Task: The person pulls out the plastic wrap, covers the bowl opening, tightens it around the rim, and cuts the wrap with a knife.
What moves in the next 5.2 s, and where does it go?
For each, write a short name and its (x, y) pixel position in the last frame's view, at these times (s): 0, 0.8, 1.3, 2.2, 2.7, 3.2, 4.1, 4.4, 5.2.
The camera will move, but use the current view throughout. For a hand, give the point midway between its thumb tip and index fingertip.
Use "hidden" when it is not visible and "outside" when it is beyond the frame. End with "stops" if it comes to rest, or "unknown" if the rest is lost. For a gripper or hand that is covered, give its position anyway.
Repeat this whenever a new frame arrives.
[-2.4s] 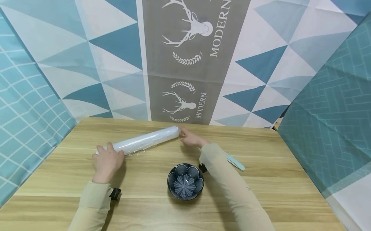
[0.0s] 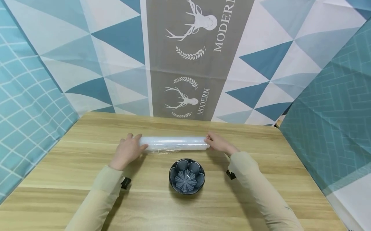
roll of plastic wrap: (169, 144) (179, 147) (186, 148) (190, 148) (190, 146) stops
left hand: (139, 140) (149, 140) (155, 141) (162, 148) (163, 148) (162, 146) (158, 145) stops
right hand: (203, 142) (213, 147) (219, 148) (216, 146) (211, 148) (212, 146) (214, 143) (213, 143) (217, 146)

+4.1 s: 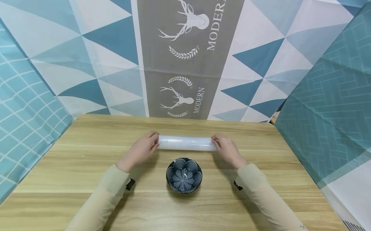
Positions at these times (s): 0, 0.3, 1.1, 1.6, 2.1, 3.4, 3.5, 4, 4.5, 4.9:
roll of plastic wrap: (185, 143) (185, 142) (185, 145) (185, 147) (184, 149) stops
left hand: (154, 145) (154, 143) (151, 145) (150, 144) (149, 145) (148, 144) (147, 145) (147, 153) (148, 170) (148, 180)
right hand: (210, 141) (209, 141) (213, 144) (215, 144) (217, 143) (228, 140) (228, 141) (232, 151) (234, 165) (234, 175)

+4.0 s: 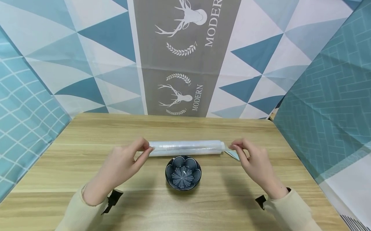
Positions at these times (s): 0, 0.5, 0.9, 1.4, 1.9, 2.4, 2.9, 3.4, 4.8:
left hand: (145, 152) (146, 168) (147, 178) (146, 193) (146, 200) (147, 201) (149, 200) (150, 192) (160, 178)
right hand: (231, 148) (233, 162) (233, 172) (230, 184) (226, 193) (224, 196) (221, 195) (217, 191) (197, 174)

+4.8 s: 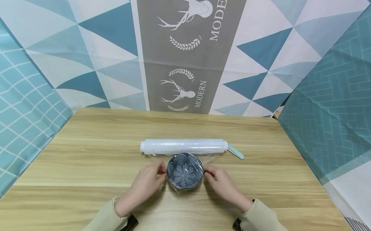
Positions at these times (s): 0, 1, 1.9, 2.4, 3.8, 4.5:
left hand: (161, 175) (167, 174) (167, 176) (170, 178) (169, 188) (162, 182)
right hand: (199, 172) (195, 166) (194, 160) (196, 165) (192, 179) (198, 175)

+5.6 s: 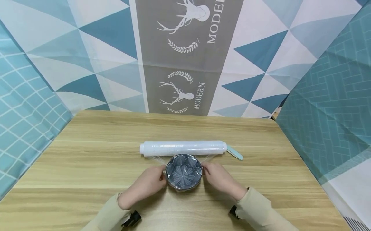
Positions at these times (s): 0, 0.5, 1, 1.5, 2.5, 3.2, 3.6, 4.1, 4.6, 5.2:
roll of plastic wrap: (183, 148) (183, 148) (183, 147) (183, 147) (195, 151) (197, 153) (200, 156) (203, 158) (204, 163) (204, 163)
dark blue flower-patterned bowl: (184, 171) (184, 171) (184, 172) (183, 172) (180, 171) (180, 170) (179, 171) (177, 172) (176, 171) (173, 164)
left hand: (161, 180) (168, 183) (176, 182) (176, 179) (168, 176) (165, 174) (163, 173) (162, 173) (160, 171) (156, 160)
right hand: (198, 171) (201, 155) (186, 140) (186, 144) (197, 151) (200, 157) (202, 158) (201, 156) (202, 163) (200, 161)

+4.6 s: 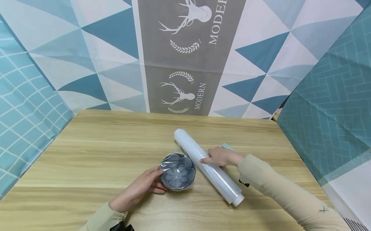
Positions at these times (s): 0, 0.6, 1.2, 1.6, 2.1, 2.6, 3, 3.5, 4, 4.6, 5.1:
dark blue flower-patterned bowl: (177, 171) (174, 164) (173, 154) stops
mint green folding knife: (229, 148) (229, 148) (229, 148) (229, 148) (229, 148) (229, 148) (229, 148) (228, 149) (229, 151) (223, 146) (217, 148)
left hand: (160, 170) (157, 159) (157, 147) (157, 145) (157, 147) (154, 143) (160, 135) (175, 138) (190, 145) (199, 148) (202, 149)
right hand: (203, 163) (201, 161) (202, 161) (202, 160) (201, 160) (213, 152) (220, 148) (230, 151) (231, 154) (218, 142) (210, 142)

